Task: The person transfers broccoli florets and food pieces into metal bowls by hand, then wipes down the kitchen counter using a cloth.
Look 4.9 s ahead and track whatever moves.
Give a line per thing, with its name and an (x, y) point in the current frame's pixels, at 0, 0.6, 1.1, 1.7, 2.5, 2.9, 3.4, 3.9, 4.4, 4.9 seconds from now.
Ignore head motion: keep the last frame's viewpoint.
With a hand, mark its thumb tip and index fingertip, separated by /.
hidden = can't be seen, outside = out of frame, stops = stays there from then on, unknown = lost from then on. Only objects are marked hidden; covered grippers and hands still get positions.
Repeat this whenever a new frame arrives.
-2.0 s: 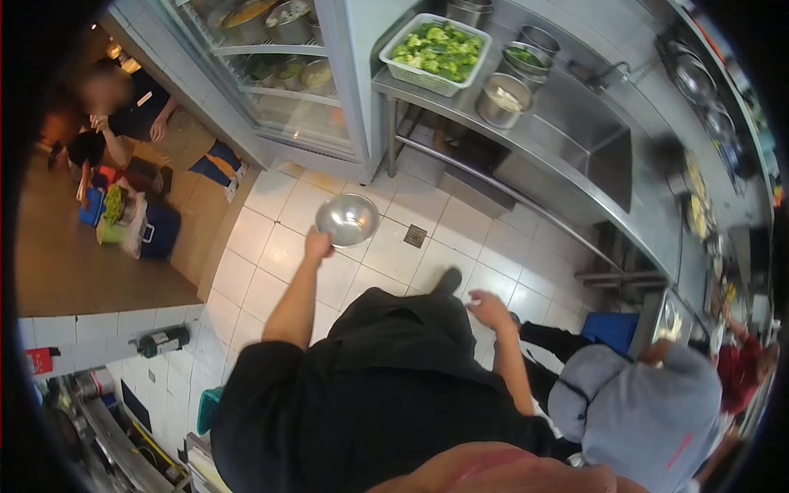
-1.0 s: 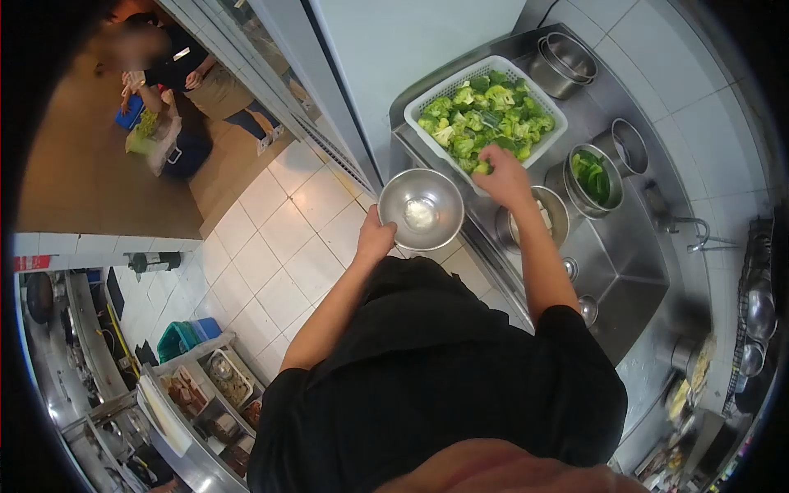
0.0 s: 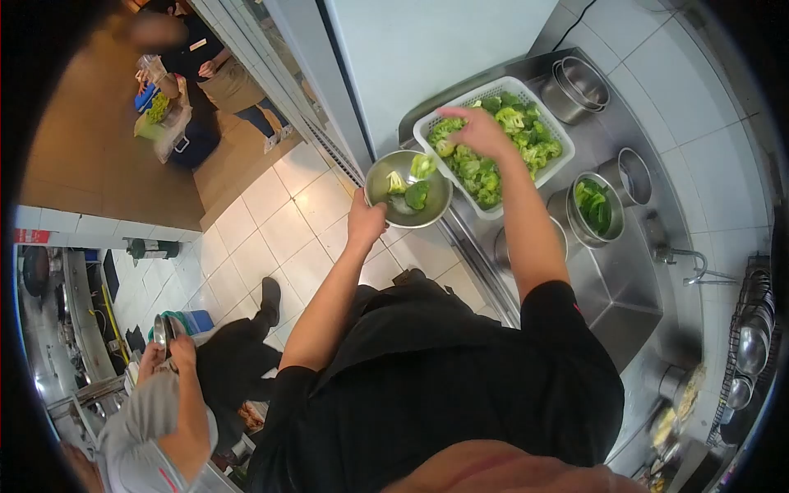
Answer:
steel mixing bowl: (408, 190) (403, 191) (399, 186) (400, 185) (362, 211) (308, 362) (177, 451) (191, 491) stops
broccoli floret: (417, 196) (416, 189) (410, 182) (410, 183) (344, 198) hidden hidden hidden hidden hidden
left hand: (381, 206)/(373, 192) (377, 205)/(370, 190) (372, 201)/(363, 187) (373, 200)/(365, 185) (340, 231)/(331, 214) (299, 389)/(288, 375) outside (387, 486)/(387, 482) outside outside
right hand: (448, 137)/(439, 112) (502, 112)/(508, 101) (441, 121)/(437, 113) (450, 157)/(442, 138) (406, 158)/(411, 155) (323, 342)/(323, 339) (180, 461)/(181, 459) outside outside outside

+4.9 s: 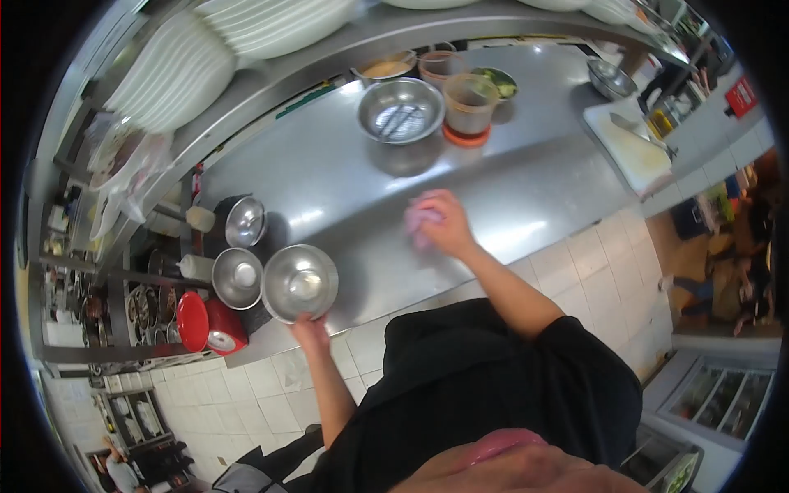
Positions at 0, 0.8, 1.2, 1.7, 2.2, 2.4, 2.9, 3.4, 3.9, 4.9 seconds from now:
steel mixing bowl: (300, 283) (610, 259) (568, 257) (563, 259) (569, 257) (571, 258) (572, 260) (575, 257) (575, 255) (596, 257)
pink cloth: (423, 223) (484, 189) stops
small steel bowl with pale slices: (598, 215) (598, 215) (596, 210) (565, 216) stops
pale food slice: hidden hidden hidden hidden (568, 256) (572, 256) (574, 259) (576, 255) (576, 254) (597, 256)
left hand: (310, 311)/(288, 296) (600, 256)/(596, 240) (562, 257)/(559, 247) (556, 256)/(554, 249) (562, 254)/(561, 249) (564, 255)/(563, 250) (563, 256)/(563, 249) (566, 254)/(566, 248) (567, 253)/(566, 247) (589, 256)/(590, 247)
right hand: (421, 221)/(419, 210) (576, 278)/(573, 279) (595, 215)/(605, 215) (585, 218)/(586, 216) (582, 211)/(584, 205) (584, 211)/(587, 203) (589, 210)/(589, 204) (587, 216)/(586, 214) (578, 218)/(578, 214) (607, 251)/(610, 251)

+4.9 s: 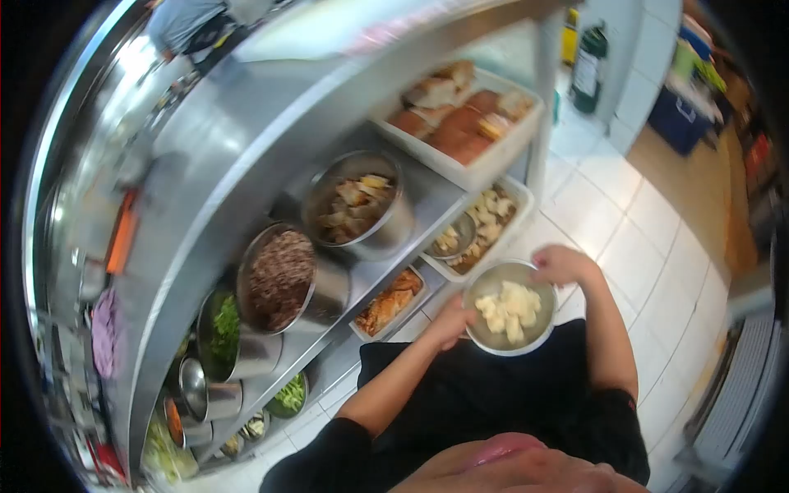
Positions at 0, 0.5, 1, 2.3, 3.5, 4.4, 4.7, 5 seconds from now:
steel mixing bowl: (508, 308) outside (254, 45) hidden hidden hidden hidden hidden
pink cloth: (106, 333) (106, 333) (107, 331) (92, 399) stops
pale food slice: (508, 308) outside (217, 45) hidden hidden hidden hidden hidden
left hand: (480, 320)/(486, 291) (84, 441)/(132, 453) (77, 361)/(75, 351) unknown

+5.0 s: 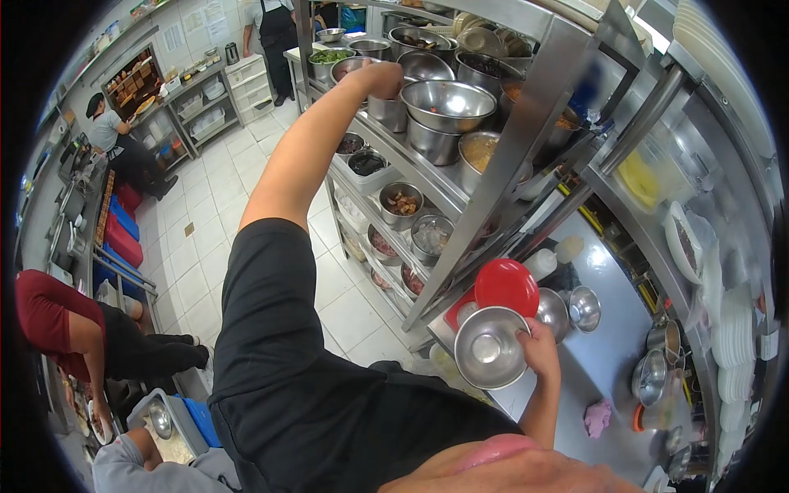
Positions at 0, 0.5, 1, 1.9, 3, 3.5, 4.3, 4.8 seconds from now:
small steel bowl: (493, 348) (489, 346) (445, 315) (668, 444) stops
pink cloth: (598, 418) (598, 418) (598, 418) (604, 424) hidden hidden outside (605, 456)
thin ginger strips: hidden (398, 55) (444, 313) (667, 451) stops
left hand: (391, 93)/(393, 92) (395, 61)/(388, 57) (447, 310)/(465, 294) (595, 433)/(607, 422) (601, 474)/(603, 466) (575, 484)/(577, 475) (679, 422)/(682, 410) unknown
right hand: (520, 332)/(515, 324) (516, 333)/(509, 323) (488, 323)/(478, 308) (620, 476)/(617, 474) unknown

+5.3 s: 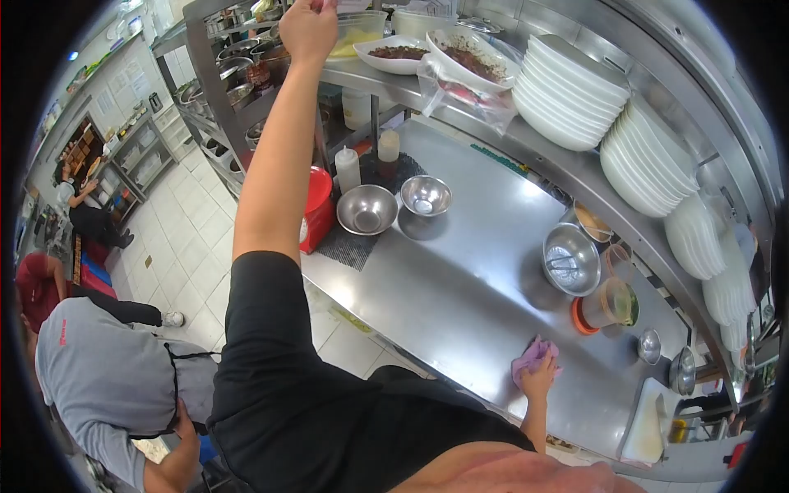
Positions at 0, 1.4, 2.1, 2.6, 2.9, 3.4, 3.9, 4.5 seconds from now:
pink cloth: (535, 362) (541, 357) (536, 348) (623, 383) (603, 361) (592, 368) stops
small white dish: hidden hidden (640, 125) (596, 249) (547, 338) (556, 314) stops
left hand: outside outside (666, 176)/(669, 148) (627, 338)/(642, 306) (559, 369)/(562, 359) (570, 371)/(572, 363) (577, 370)/(578, 362) (556, 364)/(553, 356)
right hand: (527, 370)/(549, 349) (525, 363)/(544, 346) (525, 365)/(535, 342) (621, 388)/(628, 379) (615, 369)/(616, 363) (654, 368)/(658, 367) (667, 345)/(664, 348) (658, 316)/(665, 311)

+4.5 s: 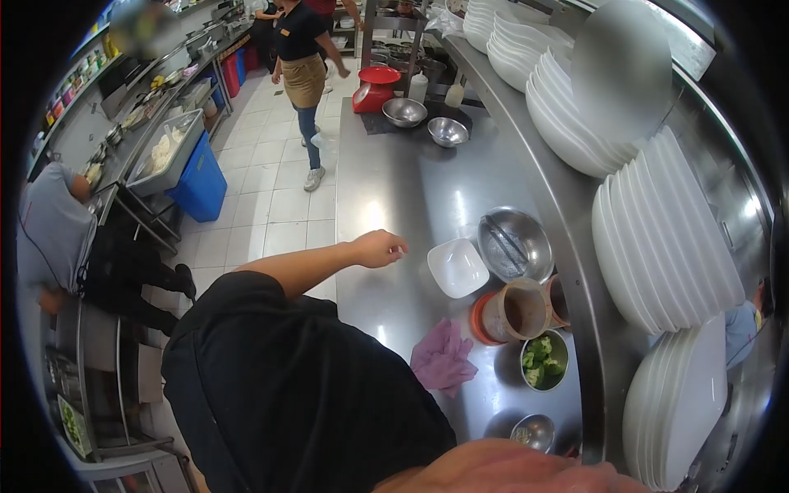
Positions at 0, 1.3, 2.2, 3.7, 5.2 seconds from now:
steel mixing bowl: hidden (399, 170) (406, 111) stops
pink cloth: (443, 357) (362, 200) (377, 189) (380, 194) (379, 220)
left hand: (398, 256)/(405, 252) (378, 144)/(386, 135) (350, 204)/(354, 203) (384, 177)/(379, 182) (379, 230)/(398, 221)
right hand: (575, 440)/(589, 445) (360, 198)/(363, 195) (377, 237)/(394, 221) (375, 202)/(377, 206) (375, 391)/(389, 402)

